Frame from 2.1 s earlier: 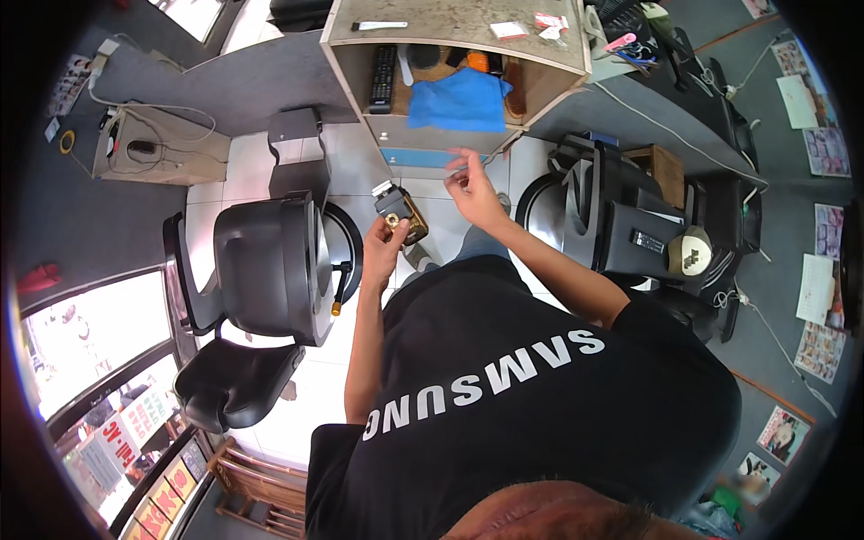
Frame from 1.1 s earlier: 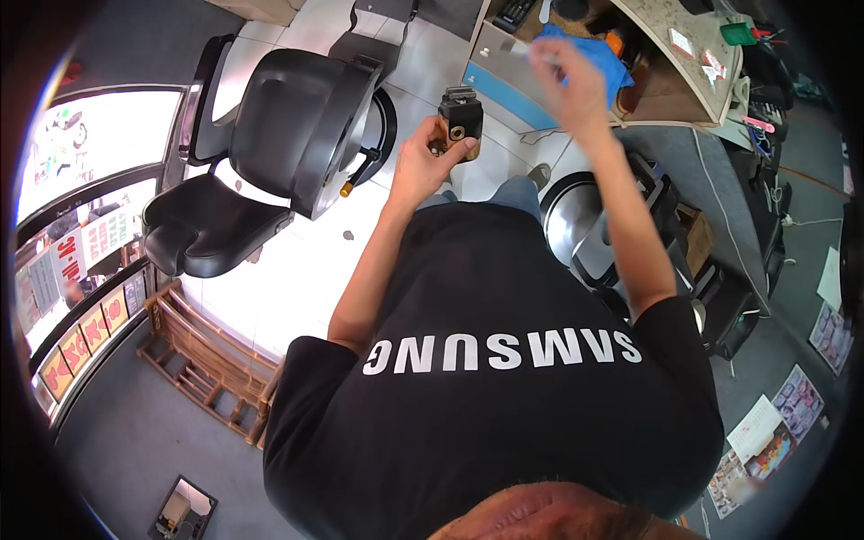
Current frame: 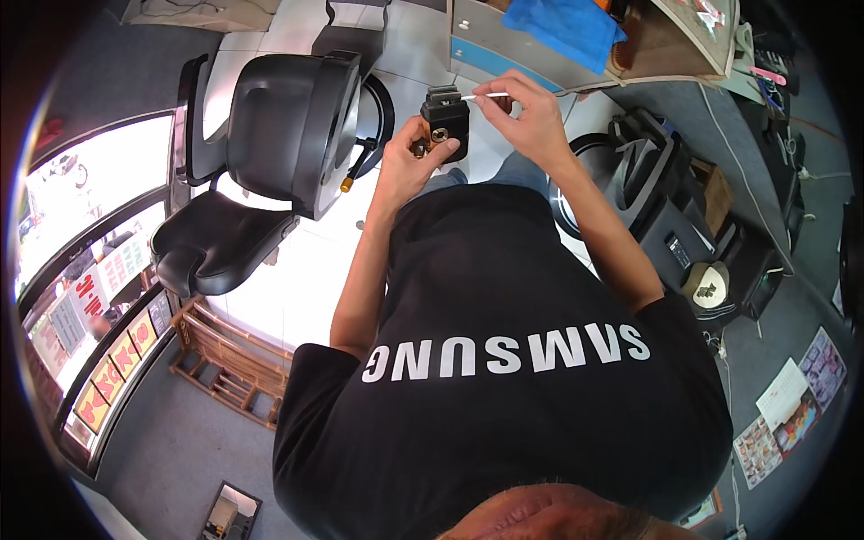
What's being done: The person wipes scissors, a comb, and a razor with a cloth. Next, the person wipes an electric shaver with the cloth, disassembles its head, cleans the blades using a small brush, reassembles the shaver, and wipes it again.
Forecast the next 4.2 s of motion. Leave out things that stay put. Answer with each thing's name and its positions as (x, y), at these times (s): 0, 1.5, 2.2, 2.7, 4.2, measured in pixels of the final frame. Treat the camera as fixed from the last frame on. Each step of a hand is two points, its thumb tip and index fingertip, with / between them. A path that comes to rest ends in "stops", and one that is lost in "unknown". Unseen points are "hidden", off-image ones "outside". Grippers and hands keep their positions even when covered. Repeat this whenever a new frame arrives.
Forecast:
left hand: (455, 144)/(440, 138) (453, 130)/(431, 110) (455, 132)/(430, 108) (456, 131)/(432, 108) (460, 132)/(441, 112)

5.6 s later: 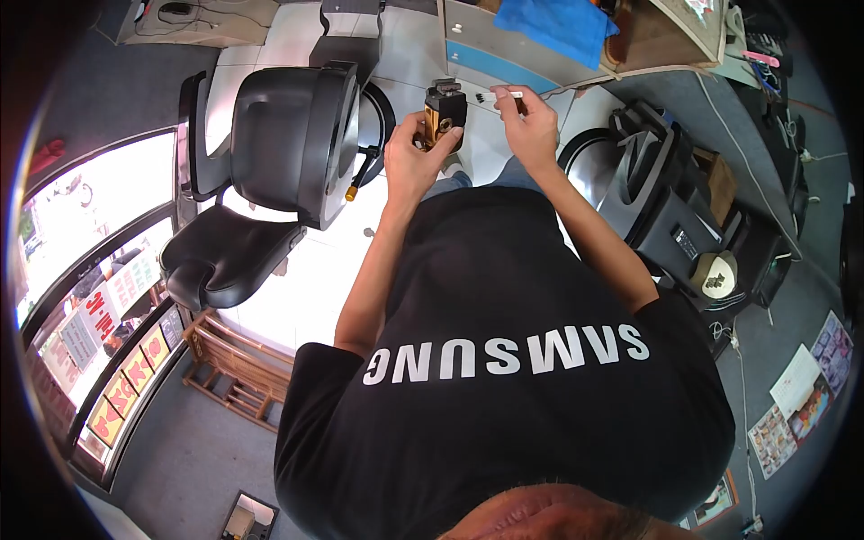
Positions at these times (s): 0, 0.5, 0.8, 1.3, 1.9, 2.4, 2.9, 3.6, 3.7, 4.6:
black and gold electric shaver: (444, 112) (448, 118) (452, 131) (455, 132) (455, 130) (461, 124) (461, 120) (470, 135) stops
small white cleaning brush: (501, 96) (506, 84) (488, 98) (494, 98) (503, 91) (522, 75) (497, 94) (501, 89) (497, 86) (509, 96)
left hand: (457, 133)/(435, 125) (455, 136)/(445, 125) (445, 140)/(453, 136) (450, 139)/(457, 135) (452, 140)/(456, 131) (463, 147)/(450, 130) (467, 145)/(450, 115) (470, 162)/(463, 123) stops
right hand: (494, 93)/(491, 89) (503, 83)/(497, 82) (485, 103)/(480, 97) (491, 103)/(490, 96) (499, 91)/(493, 93) (520, 74)/(513, 78) (502, 84)/(498, 87) (499, 74)/(489, 91) (499, 69)/(490, 85) (506, 72)/(499, 94)

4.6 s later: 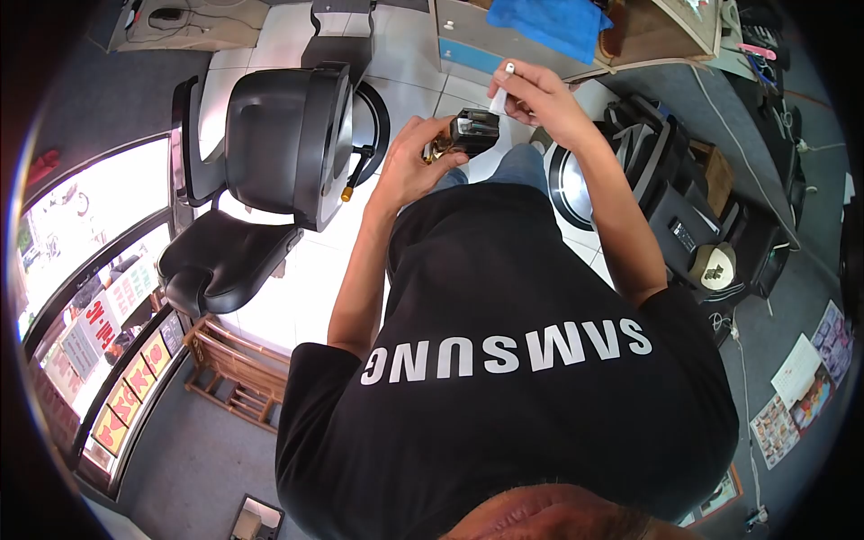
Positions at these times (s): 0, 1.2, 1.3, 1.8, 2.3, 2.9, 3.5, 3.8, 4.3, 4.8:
small white cleaning brush: (502, 93) (489, 106) (496, 87) (485, 120) (493, 119) (492, 123) (479, 142) (476, 141) (508, 82) (487, 80)
right hand: (498, 69)/(492, 91) (487, 85)/(484, 105) (492, 79)/(487, 91) (487, 122)/(485, 116) (488, 128)/(488, 114) (486, 138)/(486, 123) (480, 143)/(475, 130) (476, 151)/(469, 140) (508, 73)/(497, 80) (484, 53)/(477, 77)

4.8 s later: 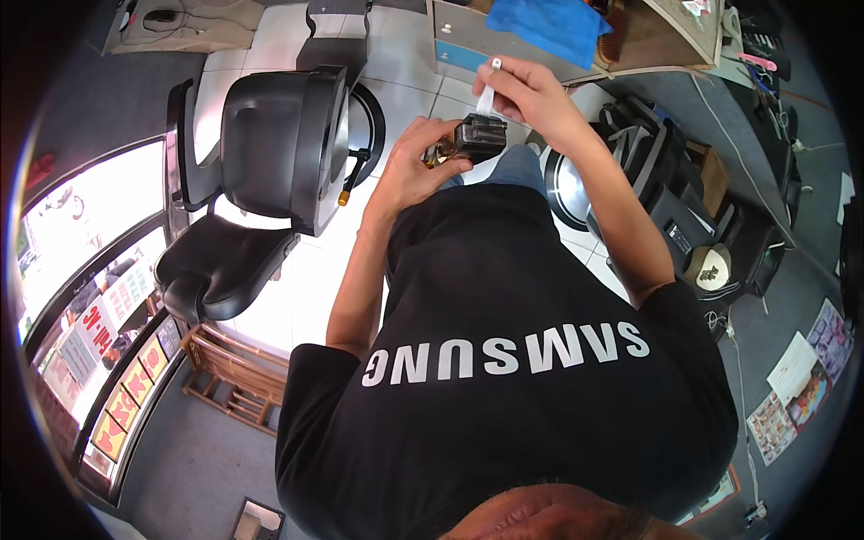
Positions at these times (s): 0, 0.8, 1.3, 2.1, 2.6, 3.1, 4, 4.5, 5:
small white cleaning brush: (489, 90) (501, 96) (471, 126) (473, 104) (468, 105) (474, 104) (483, 102) (480, 101) (494, 92)
left hand: (471, 169)/(465, 126) (475, 165)/(466, 124) (474, 165)/(464, 130) (478, 156)/(459, 127) (479, 157)/(461, 124) (479, 163)/(464, 127) (471, 180)/(461, 158) (473, 178)/(456, 161) (466, 170)/(460, 146)
right hand: (486, 63)/(479, 86) (502, 86)/(496, 93) (466, 130)/(475, 125) (469, 102)/(490, 113) (461, 106)/(472, 102) (469, 104)/(475, 102) (471, 97)/(473, 105) (469, 97)/(473, 102) (481, 85)/(484, 99)

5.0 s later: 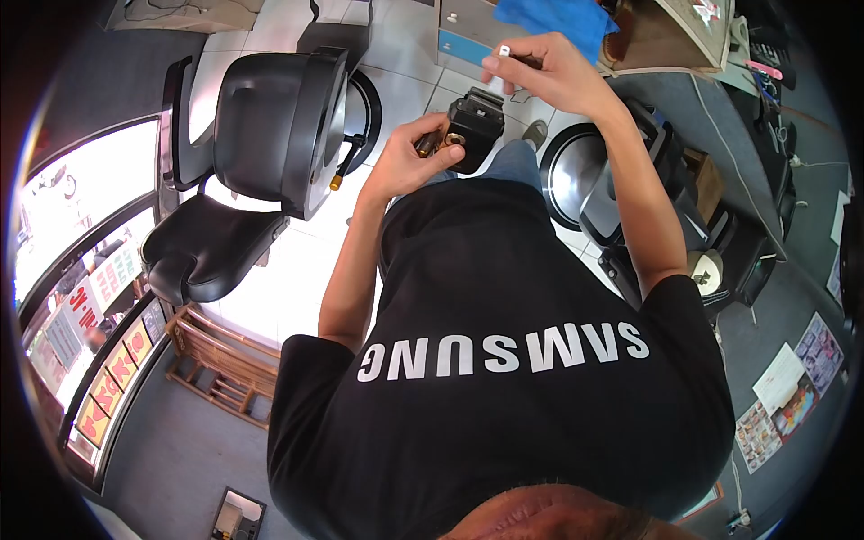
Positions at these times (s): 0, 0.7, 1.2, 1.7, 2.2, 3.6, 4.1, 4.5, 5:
black and gold electric shaver: (473, 130) (455, 117) (454, 104) (453, 95) (443, 85) (447, 84) (453, 100) (456, 107) (456, 109)
small white cleaning brush: (499, 74) (505, 59) (495, 62) (498, 55) (470, 76) (484, 53) (477, 51) (480, 66) (492, 67)
left hand: (466, 153)/(460, 130) (451, 129)/(451, 119) (454, 125)/(440, 104) (452, 118)/(428, 93) (458, 109)/(435, 81) (455, 110)/(430, 80) (458, 122)/(438, 89) (456, 127)/(438, 92) (452, 128)/(436, 93)
right hand: (487, 65)/(489, 81) (503, 40)/(494, 59) (492, 47)/(483, 63) (494, 44)/(490, 56) (466, 89)/(468, 72) (480, 58)/(479, 50) (473, 48)/(477, 53) (475, 56)/(480, 63) (487, 57)/(483, 65)

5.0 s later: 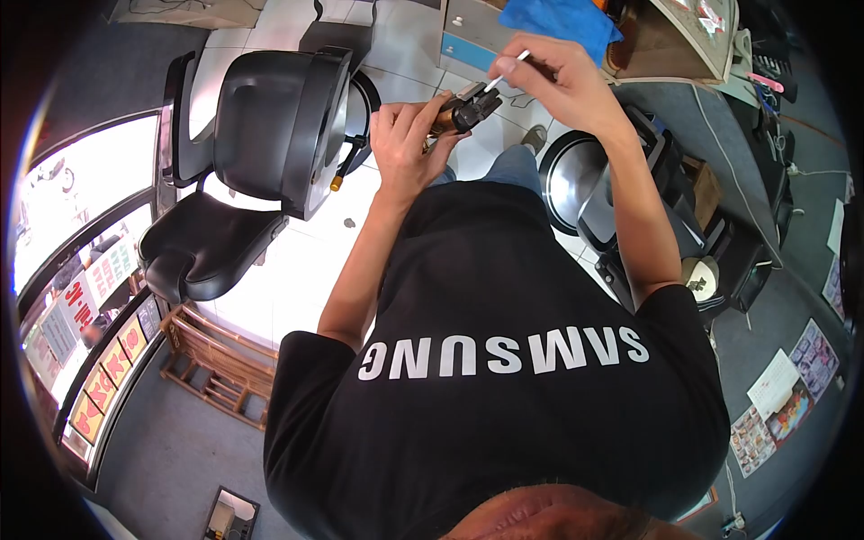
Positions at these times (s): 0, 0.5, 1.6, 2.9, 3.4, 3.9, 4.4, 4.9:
small white cleaning brush: (504, 74) (513, 70) (484, 106) (491, 94) (502, 94) (540, 88) (527, 60) (519, 50)
right hand: (499, 64)/(494, 72) (508, 64)/(505, 71) (481, 112)/(479, 97) (493, 109)/(491, 96) (507, 101)/(507, 93) (548, 58)/(541, 68) (526, 43)/(512, 49) (524, 34)/(505, 45)

